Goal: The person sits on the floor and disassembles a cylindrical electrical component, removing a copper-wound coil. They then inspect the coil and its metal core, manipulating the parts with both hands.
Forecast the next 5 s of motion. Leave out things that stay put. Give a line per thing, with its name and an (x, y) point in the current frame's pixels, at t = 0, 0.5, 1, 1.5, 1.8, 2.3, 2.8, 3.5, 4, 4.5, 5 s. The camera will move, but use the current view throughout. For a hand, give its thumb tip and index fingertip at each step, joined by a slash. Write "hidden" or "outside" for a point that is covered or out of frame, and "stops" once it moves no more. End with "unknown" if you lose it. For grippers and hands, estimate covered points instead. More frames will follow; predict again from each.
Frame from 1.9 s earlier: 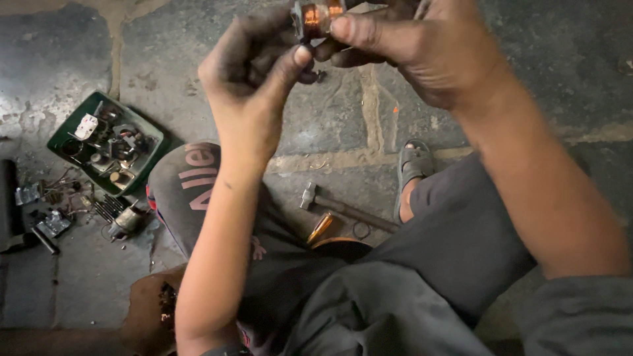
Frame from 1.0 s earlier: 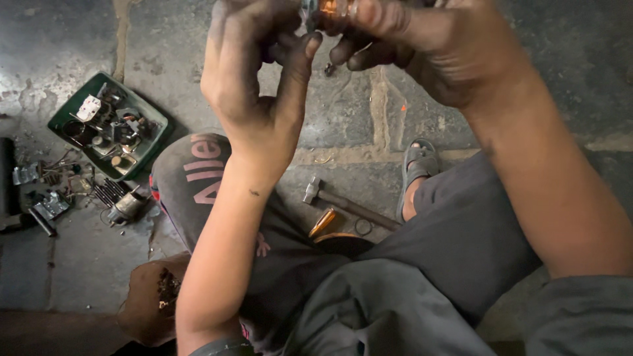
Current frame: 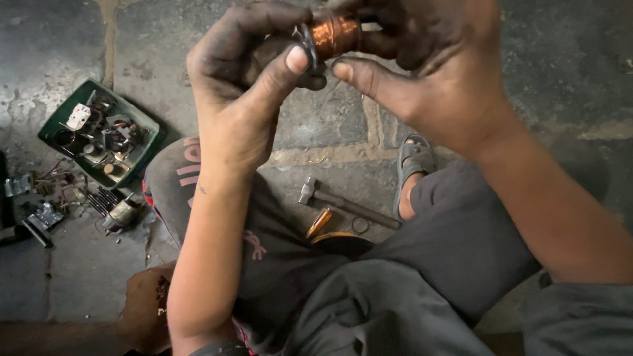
copper-wound coil on black spool: (330, 39) (331, 48) (331, 45) (335, 50) (366, 47) (504, 63) (505, 94) (414, 77) (348, 125) (360, 123) (375, 118)
left hand: (302, 56)/(295, 31) (301, 62)/(280, 36) (319, 75)/(300, 35) (320, 77)/(303, 64) (346, 46)/(324, 13) (455, 106)/(460, 44) (461, 118)/(473, 97) (345, 110)/(325, 54) (316, 154)/(296, 104) (319, 143)/(297, 107) (343, 132)/(323, 112)
right hand: (347, 66)/(355, 36) (364, 72)/(370, 35) (365, 73)/(355, 17) (371, 74)/(369, 31) (404, 72)/(410, 14) (562, 105)/(573, 9) (546, 119)/(564, 57) (432, 115)/(463, 39) (381, 148)/(382, 91) (387, 151)/(392, 96) (411, 147)/(387, 106)

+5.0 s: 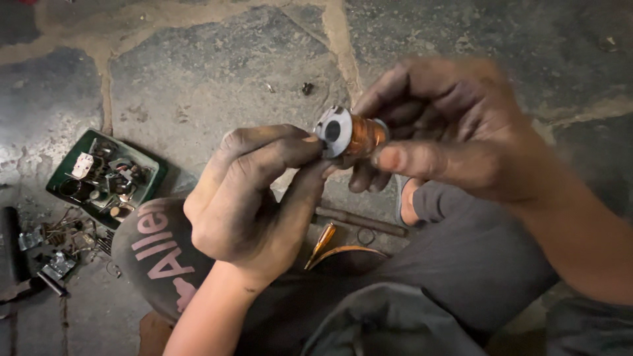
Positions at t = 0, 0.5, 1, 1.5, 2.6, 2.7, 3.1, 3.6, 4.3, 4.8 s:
copper-wound coil on black spool: (353, 135) (373, 120) (362, 125) (379, 105) (312, 90) (308, 95) (294, 109) (313, 137) (344, 147) (352, 150)
left hand: (326, 152)/(302, 137) (340, 138)/(329, 126) (363, 141)/(345, 93) (369, 133)/(358, 87) (296, 98)/(297, 48) (289, 102)/(295, 53) (263, 113)/(266, 68) (283, 135)/(285, 106) (353, 189)/(314, 127) (352, 194)/(314, 161)
right hand: (390, 158)/(363, 122) (401, 144)/(383, 109) (381, 155)/(370, 110) (393, 136)/(393, 117) (335, 102)/(341, 87) (334, 103)/(336, 89) (326, 122)/(326, 115) (342, 151)/(342, 110) (375, 173)/(379, 108) (377, 169)/(387, 127)

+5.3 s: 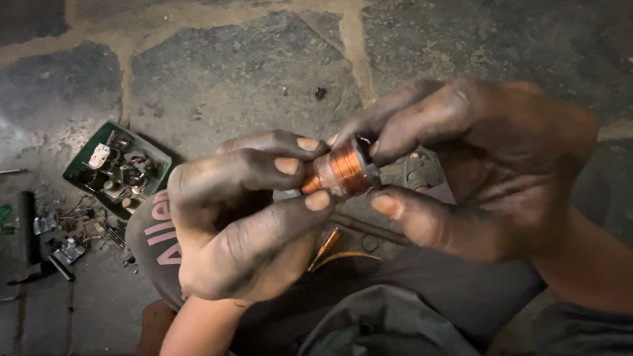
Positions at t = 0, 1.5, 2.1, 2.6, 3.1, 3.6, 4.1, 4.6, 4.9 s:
copper-wound coil on black spool: (339, 171) (344, 173) (350, 176) (382, 191) (306, 135) (337, 168) (361, 199) (368, 192) (367, 200)
left hand: (346, 195)/(329, 199) (344, 175)/(311, 178) (346, 183)/(325, 190) (374, 179)/(370, 158) (297, 169)/(301, 132) (331, 194)/(316, 148) (365, 200)/(350, 166) (357, 219)/(348, 164) (354, 232)/(342, 171)
right hand: (397, 185)/(398, 147) (382, 232)/(383, 164) (385, 196)/(387, 152) (425, 179)/(413, 182) (390, 155)/(390, 140) (387, 223)/(393, 188) (423, 214)/(415, 205) (441, 208)/(432, 216) (440, 204)/(432, 220)

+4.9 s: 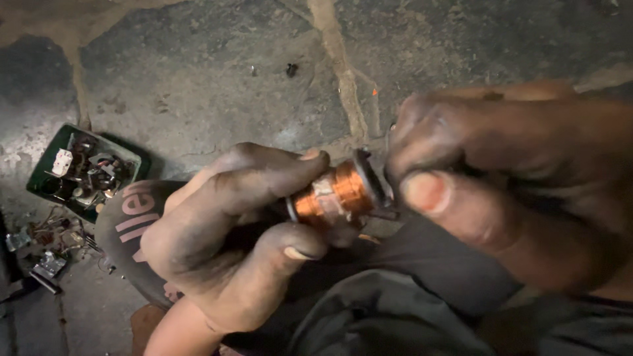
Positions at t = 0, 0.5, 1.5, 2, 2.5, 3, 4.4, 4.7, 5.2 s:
copper-wound coil on black spool: (336, 196) (353, 195) (291, 23) (289, 53) (310, 70) (312, 58) (312, 90) (319, 117) (295, 92)
left hand: (323, 236)/(304, 163) (362, 252)/(318, 165) (279, 30)/(277, 12) (283, 56)/(281, 41) (296, 60)/(294, 51) (285, 62)/(288, 47) (300, 123)/(278, 65) (308, 147)/(286, 99) (293, 133)/(263, 92)
right hand: (422, 193)/(415, 210) (427, 180)/(421, 190) (297, 33)/(308, 11) (297, 52)/(299, 40) (319, 61)/(318, 58) (324, 61)/(317, 40) (348, 86)/(344, 56) (350, 101)/(354, 77) (342, 100)/(325, 53)

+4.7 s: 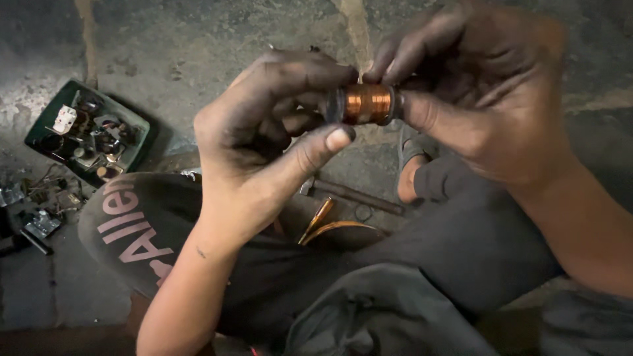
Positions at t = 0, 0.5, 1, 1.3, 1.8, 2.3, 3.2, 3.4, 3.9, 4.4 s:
copper-wound coil on black spool: (366, 104) (347, 75) (346, 66) (351, 69) (362, 82) (342, 63) (341, 88) (343, 88) (359, 62) (348, 61)
left hand: (352, 133)/(337, 81) (337, 117)/(314, 71) (334, 104)/(309, 40) (337, 106)/(313, 36) (351, 123)/(328, 56) (329, 82)/(325, 47) (308, 63)/(325, 75) (300, 60)/(325, 83) (325, 71)/(339, 43) (324, 72)/(336, 63)
right hand: (397, 92)/(408, 68) (394, 89)/(385, 39) (383, 93)/(394, 57) (391, 86)/(398, 57) (400, 62)/(402, 65) (379, 66)/(365, 59) (362, 109)/(358, 72) (376, 91)/(356, 88) (388, 36)/(364, 68) (384, 36)/(364, 61)

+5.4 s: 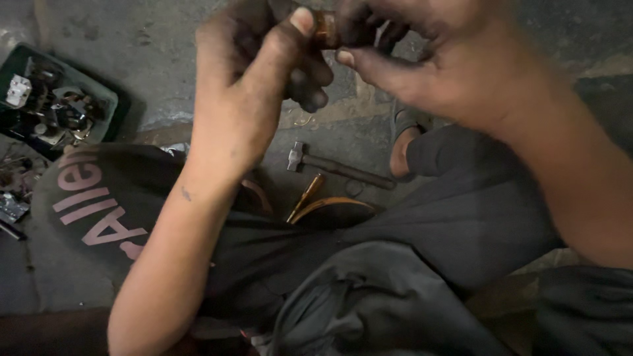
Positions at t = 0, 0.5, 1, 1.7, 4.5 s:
copper-wound coil on black spool: (324, 29) (328, 29) (330, 15) (339, 38) (341, 41)
left hand: (298, 13)/(312, 35) (290, 13)/(306, 41) (292, 13)/(310, 6) (329, 55)/(314, 53) (313, 26)/(299, 47)

